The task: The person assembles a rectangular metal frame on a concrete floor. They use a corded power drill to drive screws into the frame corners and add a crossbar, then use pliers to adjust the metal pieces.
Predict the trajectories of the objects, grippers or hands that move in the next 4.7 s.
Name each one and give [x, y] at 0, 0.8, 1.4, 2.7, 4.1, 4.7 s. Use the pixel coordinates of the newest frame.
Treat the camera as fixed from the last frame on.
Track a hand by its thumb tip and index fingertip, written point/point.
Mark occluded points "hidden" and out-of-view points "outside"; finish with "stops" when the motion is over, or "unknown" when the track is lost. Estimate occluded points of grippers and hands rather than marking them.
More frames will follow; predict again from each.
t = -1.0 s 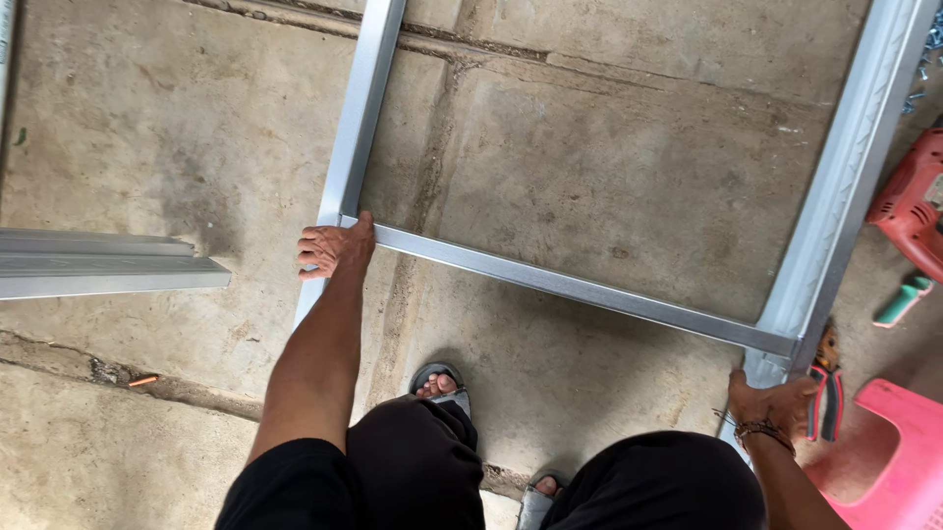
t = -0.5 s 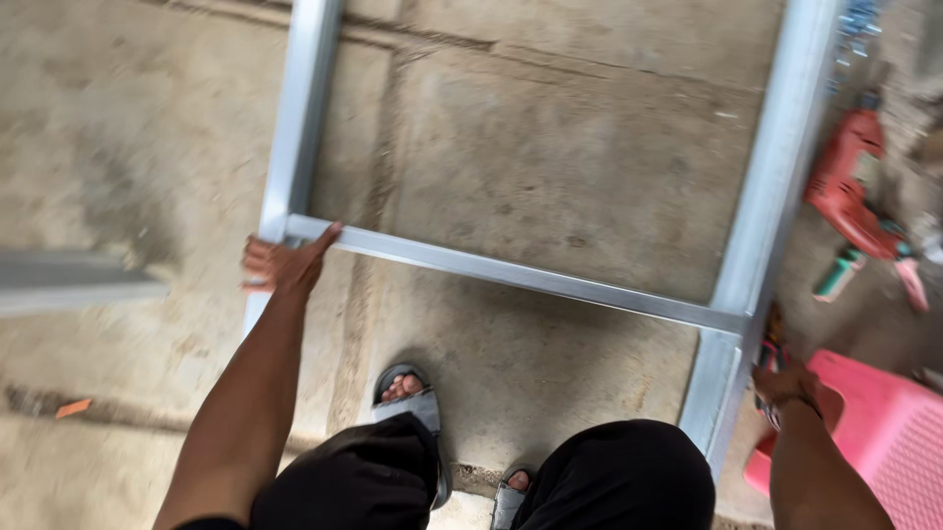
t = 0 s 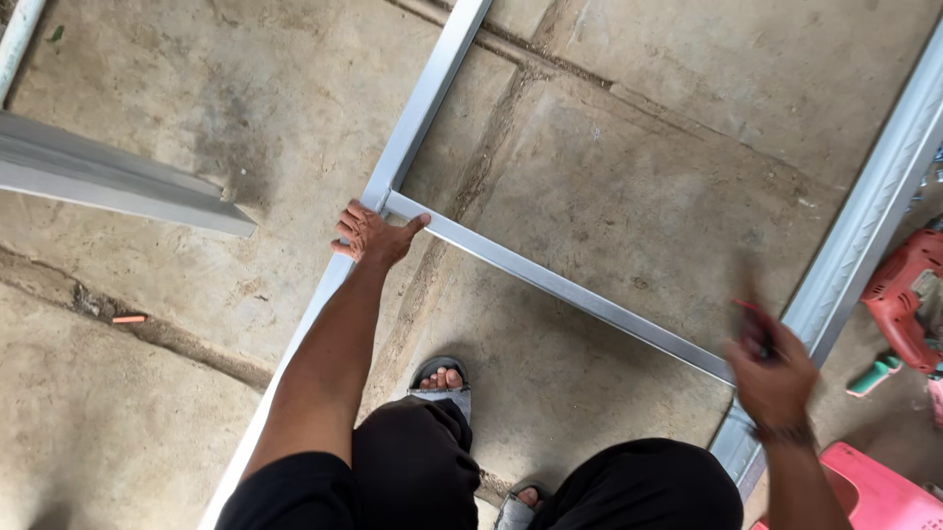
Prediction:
red and black pliers: [754, 317] [421, 194] [700, 301] [420, 195] [384, 135] [816, 404]
rectangular metal frame: [560, 289] [496, 260] [544, 268] [515, 266] [549, 285] [557, 276]
left hand: [430, 221]/[355, 208] [443, 224]/[365, 211] [420, 202]/[334, 187] [443, 224]/[361, 207] [458, 223]/[374, 211] [420, 199]/[335, 187]
right hand: [729, 348]/[753, 315] [416, 225]/[447, 210] [668, 336]/[694, 305] [445, 224]/[459, 207] [443, 171]/[424, 125] [766, 403]/[815, 405]

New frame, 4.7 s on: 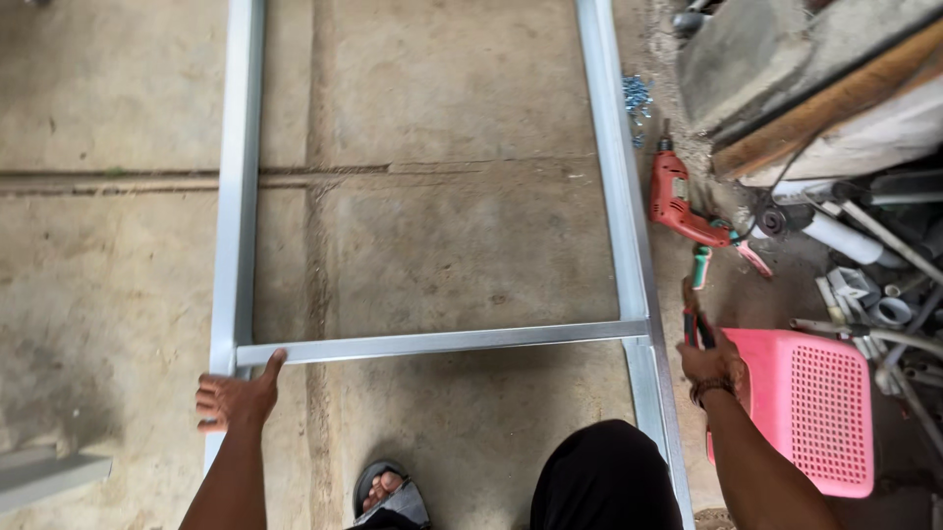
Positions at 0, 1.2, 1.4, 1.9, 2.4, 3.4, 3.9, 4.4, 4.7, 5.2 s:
red and black pliers: [695, 321] [670, 353] stops
rectangular metal frame: [442, 342] [447, 345] [447, 345] [447, 345] [447, 345] [379, 150] [378, 144] [387, 114] [431, 102] [571, 132]
left hand: [291, 344]/[200, 380] outside outside [372, 198]/[320, 224] [332, 63]/[281, 109] outside/[244, 11] [278, 20]/[246, 23] outside outside [597, 12]/[559, 10]
right hand: [672, 340]/[704, 319] [595, 459]/[602, 437] [609, 368]/[613, 351] [596, 221]/[597, 234] [586, 111]/[594, 136] [574, 69]/[599, 83] [568, 65]/[594, 80] [560, 40]/[587, 58] [559, 30]/[600, 42] [609, 52]/[629, 86]

